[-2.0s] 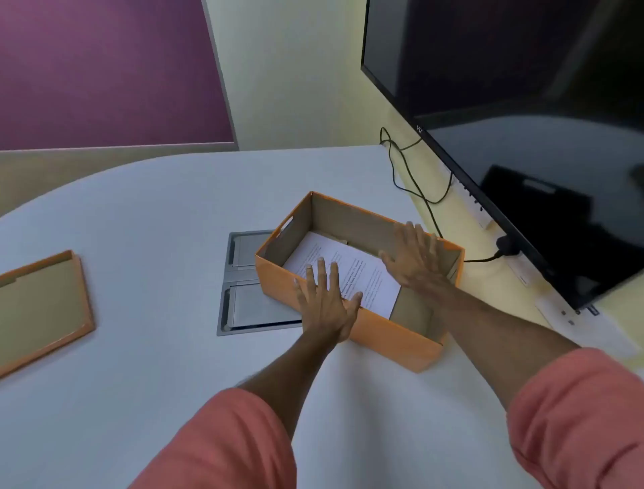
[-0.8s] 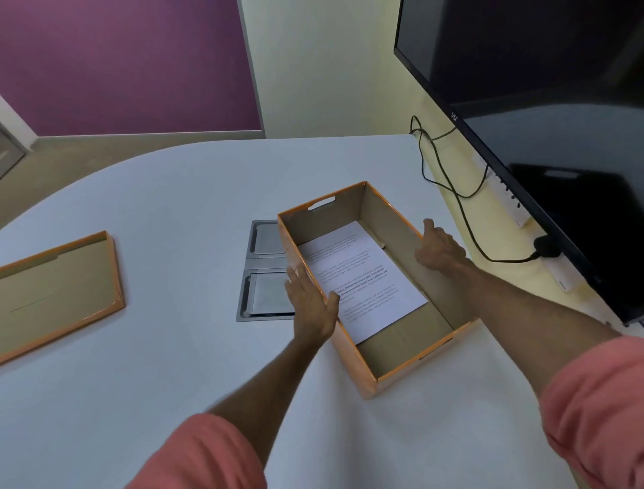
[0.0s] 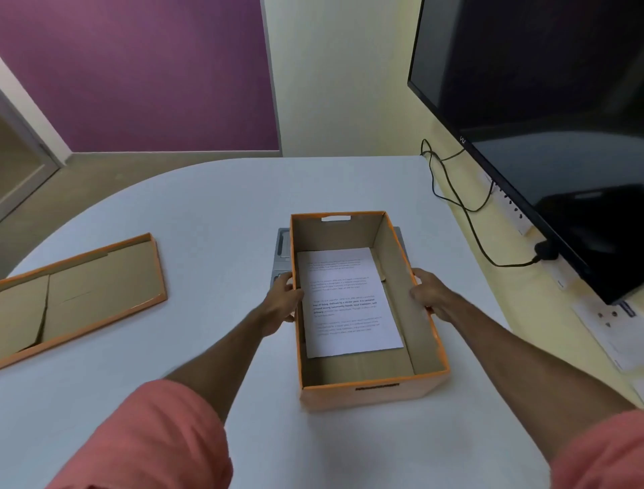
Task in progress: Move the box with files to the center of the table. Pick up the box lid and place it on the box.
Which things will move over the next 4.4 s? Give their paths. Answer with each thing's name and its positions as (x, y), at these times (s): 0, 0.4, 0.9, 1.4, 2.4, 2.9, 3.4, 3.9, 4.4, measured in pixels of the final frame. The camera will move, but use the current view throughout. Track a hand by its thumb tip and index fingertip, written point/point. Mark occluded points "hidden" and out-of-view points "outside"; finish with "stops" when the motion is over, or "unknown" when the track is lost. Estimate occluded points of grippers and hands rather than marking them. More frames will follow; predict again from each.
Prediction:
orange cardboard box with paper: (357, 308) (320, 344) (296, 393) (292, 391) (302, 362) stops
orange box lid: (72, 297) (72, 297) (72, 297) (72, 297) (72, 297) (72, 297) (72, 297) (72, 297) (86, 309)
left hand: (302, 295)/(298, 274) (243, 347)/(245, 314) (203, 395)/(209, 362) (204, 387)/(207, 367) (167, 369)/(158, 338) (67, 347)/(65, 316) (16, 328)/(20, 306) (43, 333)/(45, 313) (80, 347)/(75, 333)
right hand: (417, 295)/(404, 282) (383, 342)/(373, 320) (351, 398)/(351, 377) (342, 380)/(334, 388) (263, 351)/(291, 321) (117, 332)/(154, 294) (45, 314)/(84, 290) (76, 320)/(107, 303) (123, 320)/(135, 300)

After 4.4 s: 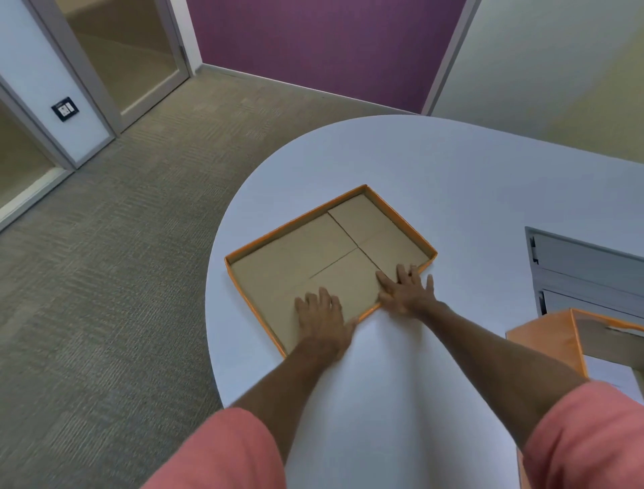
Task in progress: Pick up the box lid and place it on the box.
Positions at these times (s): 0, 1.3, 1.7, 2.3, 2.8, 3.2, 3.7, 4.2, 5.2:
orange box lid: (327, 264) (353, 289) (370, 285) (523, 289) outside outside outside outside outside
left hand: (352, 316)/(330, 293) (309, 259)/(304, 255) (311, 256)/(321, 258) (457, 264)/(459, 237) outside outside outside outside/(628, 316) (622, 401)/(608, 407)
right hand: (379, 294)/(379, 271) (413, 303)/(415, 298) (451, 296)/(444, 286) outside/(625, 301) outside outside outside outside outside

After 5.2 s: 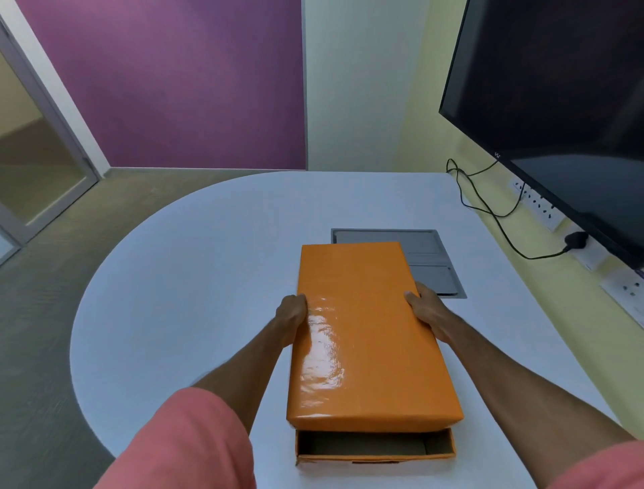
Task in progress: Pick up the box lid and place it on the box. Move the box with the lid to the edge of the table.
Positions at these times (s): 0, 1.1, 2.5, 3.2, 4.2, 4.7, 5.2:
orange box lid: (364, 328) (367, 360) (364, 365) (365, 363) (366, 364) (409, 360) (522, 373)
left hand: (299, 299)/(309, 309) (319, 342)/(309, 327) (351, 338)/(329, 307) (353, 316)/(329, 288) (299, 307)/(305, 332) (358, 328)/(347, 321) (464, 340)/(441, 331)
right hand: (406, 289)/(404, 285) (404, 341)/(424, 321) (374, 332)/(390, 305) (363, 303)/(375, 281) (415, 327)/(412, 341) (457, 339)/(465, 337) (572, 351)/(567, 348)

